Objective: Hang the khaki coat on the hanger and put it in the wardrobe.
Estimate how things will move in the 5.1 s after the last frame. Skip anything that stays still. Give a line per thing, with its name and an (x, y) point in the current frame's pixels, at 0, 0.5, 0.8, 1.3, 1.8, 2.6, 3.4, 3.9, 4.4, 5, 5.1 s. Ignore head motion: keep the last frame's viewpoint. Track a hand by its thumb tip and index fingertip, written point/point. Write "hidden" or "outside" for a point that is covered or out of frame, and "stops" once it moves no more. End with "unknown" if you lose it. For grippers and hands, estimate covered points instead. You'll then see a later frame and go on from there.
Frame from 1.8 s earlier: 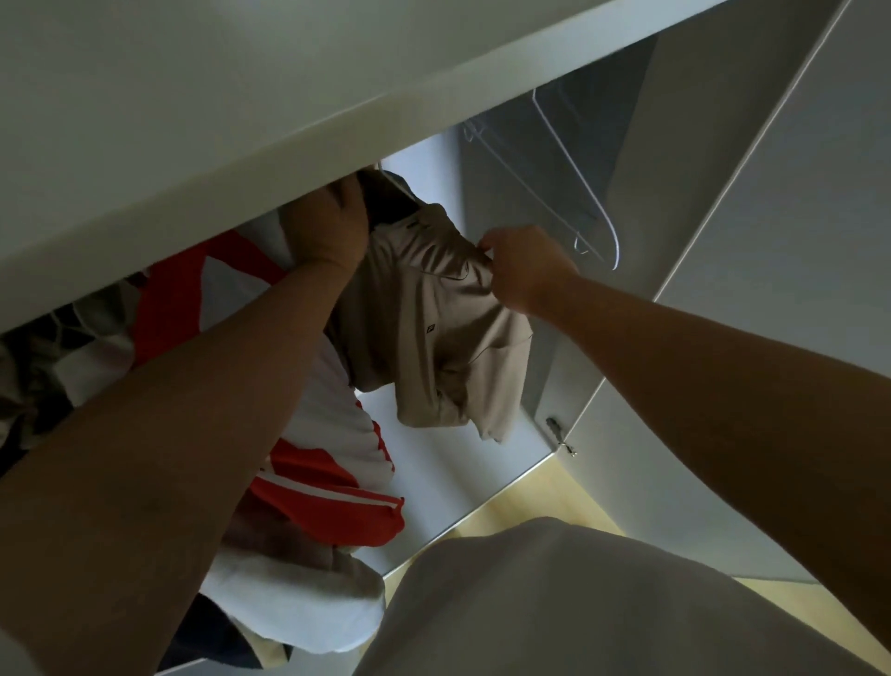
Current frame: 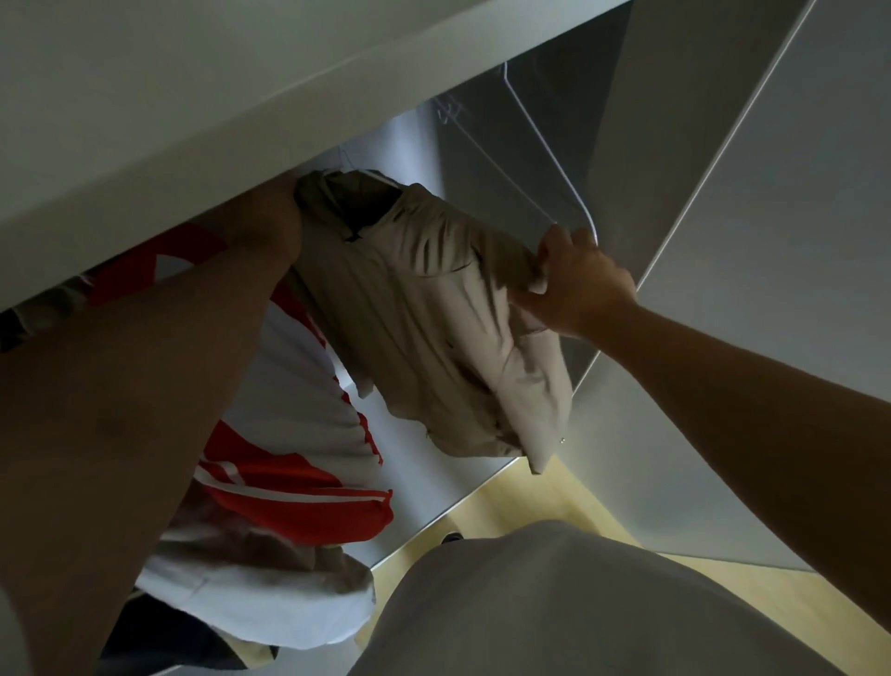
khaki coat: (432, 314) (399, 291) (399, 296) (415, 337) (320, 376) (392, 446) stops
white hanger of the khaki coat: (348, 170) (342, 171) (342, 169) (332, 156) (197, 224) (177, 234) stops
white wire hanger: (536, 146) (536, 146) (536, 146) (536, 146) (536, 146) (536, 146) (544, 165) (468, 203) (480, 188) (506, 178) (488, 177)
white wire hanger: (536, 146) (536, 146) (536, 146) (536, 146) (536, 146) (536, 146) (558, 149) (488, 203) (500, 192) (507, 225) (507, 225)
right hand: (510, 293)/(544, 259) (510, 244)/(492, 238) (508, 249)/(501, 244) (460, 321)/(463, 321) (345, 380)/(356, 402) (596, 272)/(600, 254) (596, 250)/(600, 228) (561, 265)/(573, 239) (558, 253)/(561, 236) (584, 247)/(610, 237) (580, 245)/(605, 238)

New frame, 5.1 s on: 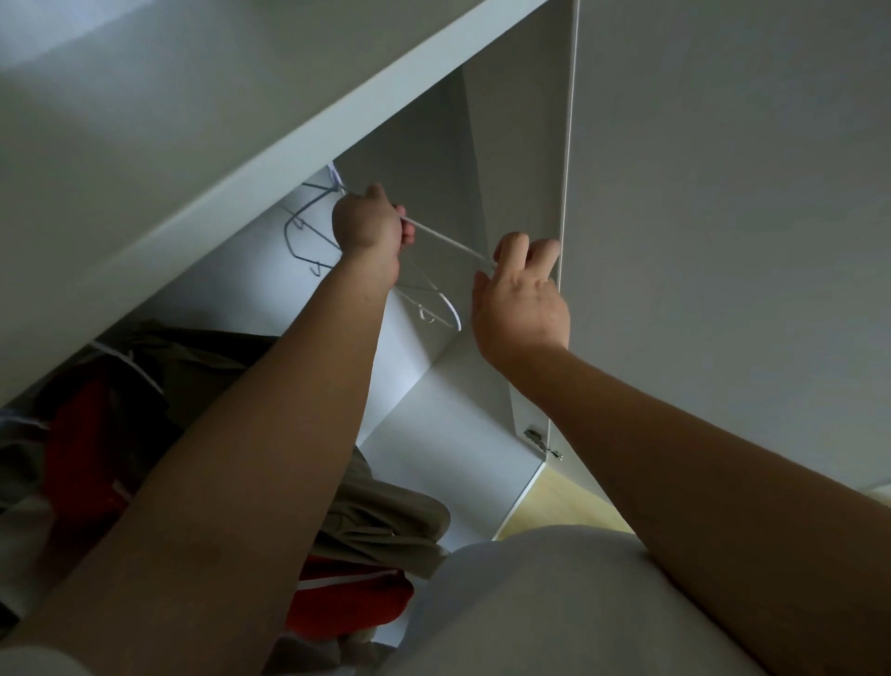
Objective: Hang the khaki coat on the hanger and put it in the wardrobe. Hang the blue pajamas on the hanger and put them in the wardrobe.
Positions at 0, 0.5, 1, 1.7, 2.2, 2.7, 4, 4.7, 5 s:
white wire hanger: (397, 237) (364, 276) (464, 384) hidden hidden hidden hidden hidden hidden
left hand: (369, 199)/(389, 207) (366, 227)/(377, 233) (424, 333)/(494, 353) unknown
right hand: (486, 271)/(505, 260) (464, 309)/(479, 316) (650, 462)/(627, 481) unknown

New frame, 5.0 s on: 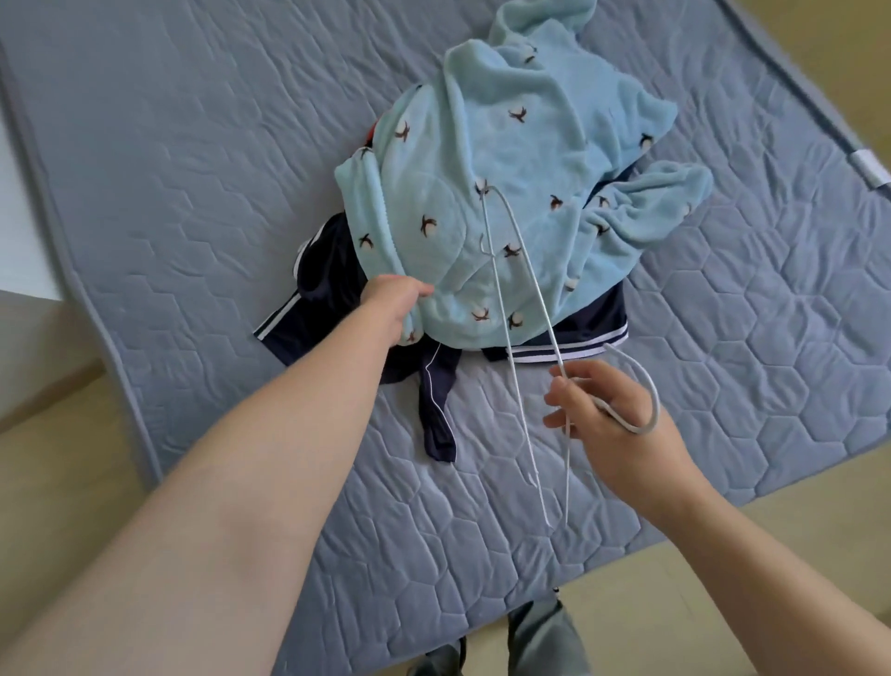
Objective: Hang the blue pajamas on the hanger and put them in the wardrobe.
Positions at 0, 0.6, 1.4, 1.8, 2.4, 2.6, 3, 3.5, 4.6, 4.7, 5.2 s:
white wire hanger: (536, 355) (546, 380) hidden hidden hidden hidden hidden hidden hidden hidden hidden
light blue pajama top: (508, 188) (506, 184) (469, 449) (273, 660) outside outside outside outside outside outside outside
left hand: (433, 290)/(415, 279) (424, 310)/(416, 300) unknown
right hand: (556, 381)/(549, 384) (562, 398)/(555, 409) unknown

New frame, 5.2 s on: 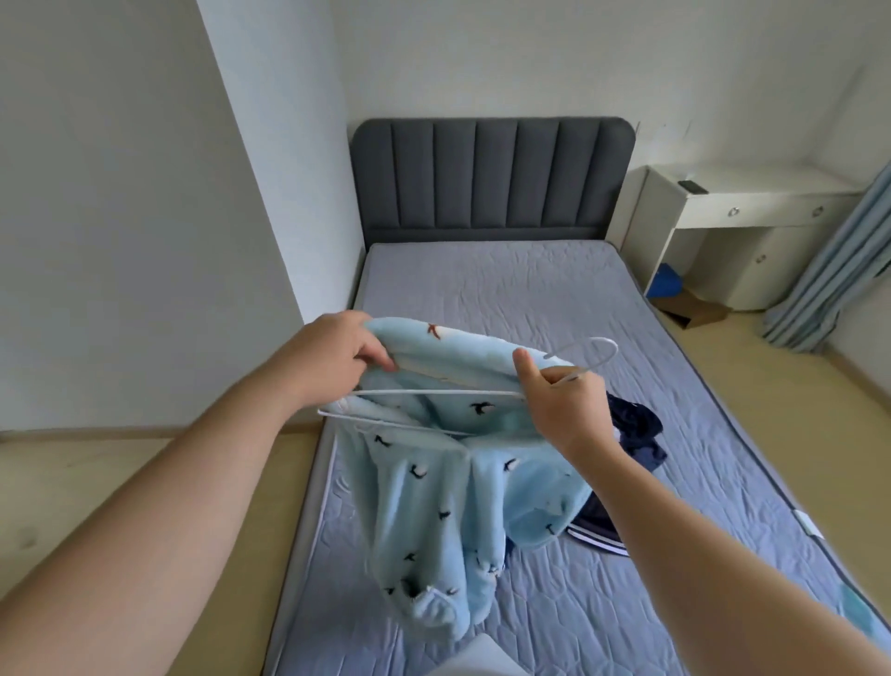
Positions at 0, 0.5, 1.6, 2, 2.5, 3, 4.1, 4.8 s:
white wire hanger: (508, 397) (536, 390) (541, 433) (513, 410) (518, 385) (495, 374) (313, 456) outside
light blue pajama top: (452, 467) (495, 446) (503, 481) (495, 485) (500, 488) (491, 483) (367, 600) outside
left hand: (356, 358)/(397, 367) (366, 376)/(365, 361) (397, 381)/(388, 347) (481, 379)/(502, 334) (483, 394)/(472, 351) (443, 367)/(432, 338) (268, 449)/(235, 433) outside
right hand: (520, 351)/(552, 409) (569, 350)/(589, 394) (559, 402)/(582, 448) (498, 399)/(521, 416) (509, 374)/(513, 394) (596, 407)/(589, 392) (462, 440)/(425, 397) outside

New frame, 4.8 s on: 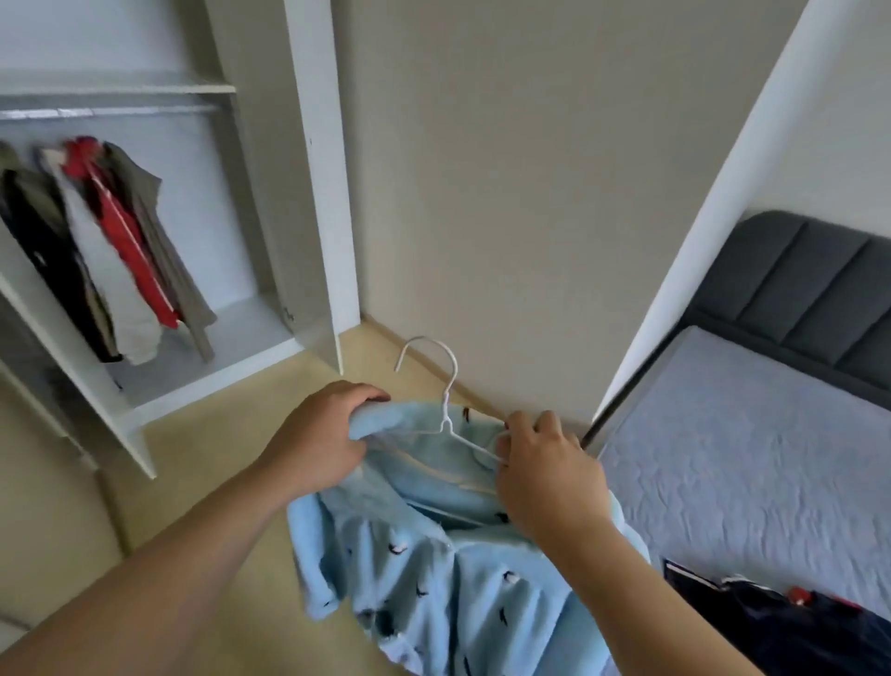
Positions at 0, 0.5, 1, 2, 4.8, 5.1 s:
white wire hanger: (448, 443) (358, 342) (274, 282) (205, 174) hidden hidden
light blue pajama top: (459, 551) (381, 442) (298, 360) (234, 223) (162, 195) (162, 195)
left hand: (352, 441)/(387, 401) (351, 333)/(350, 331) (267, 261)/(267, 281) (202, 163)/(207, 164) (163, 140)/(162, 147) (179, 146)/(182, 155)
right hand: (511, 442)/(511, 434) (394, 342)/(401, 339) (301, 296)/(295, 284) (207, 192)/(216, 192) (193, 156)/(198, 143) (210, 174)/(211, 180)

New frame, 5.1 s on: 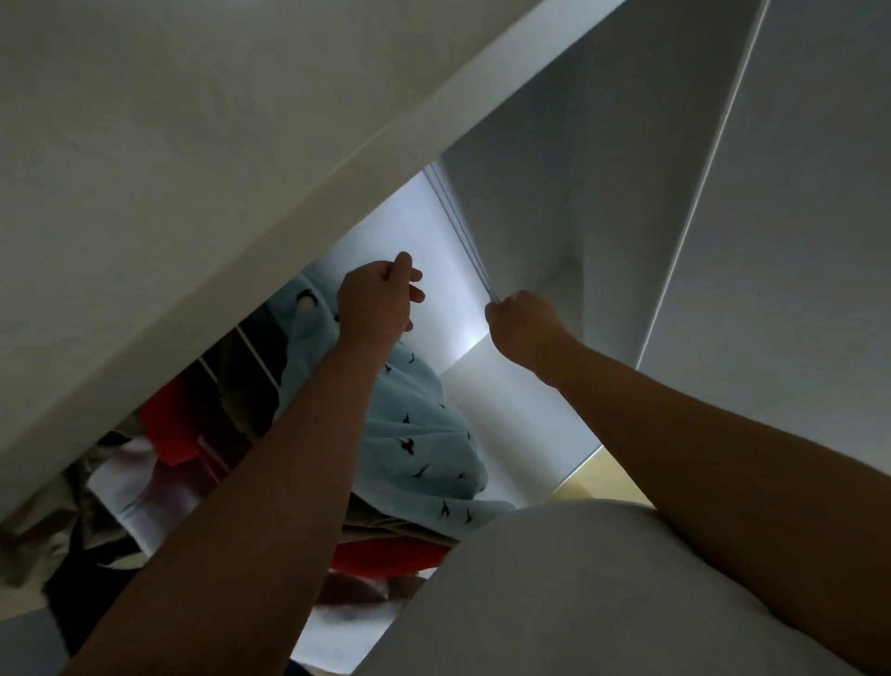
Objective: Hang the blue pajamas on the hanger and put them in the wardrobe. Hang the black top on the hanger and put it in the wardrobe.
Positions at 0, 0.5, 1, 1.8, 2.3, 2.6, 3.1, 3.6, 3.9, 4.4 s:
white wire hanger: (457, 226) (444, 223) (481, 310) outside hidden hidden hidden hidden hidden hidden
left hand: (404, 253)/(418, 277) (433, 179)/(440, 217) (477, 225)/(483, 261) outside unknown
right hand: (509, 311)/(506, 313) (526, 292)/(516, 302) (608, 389)/(591, 400) outside unknown

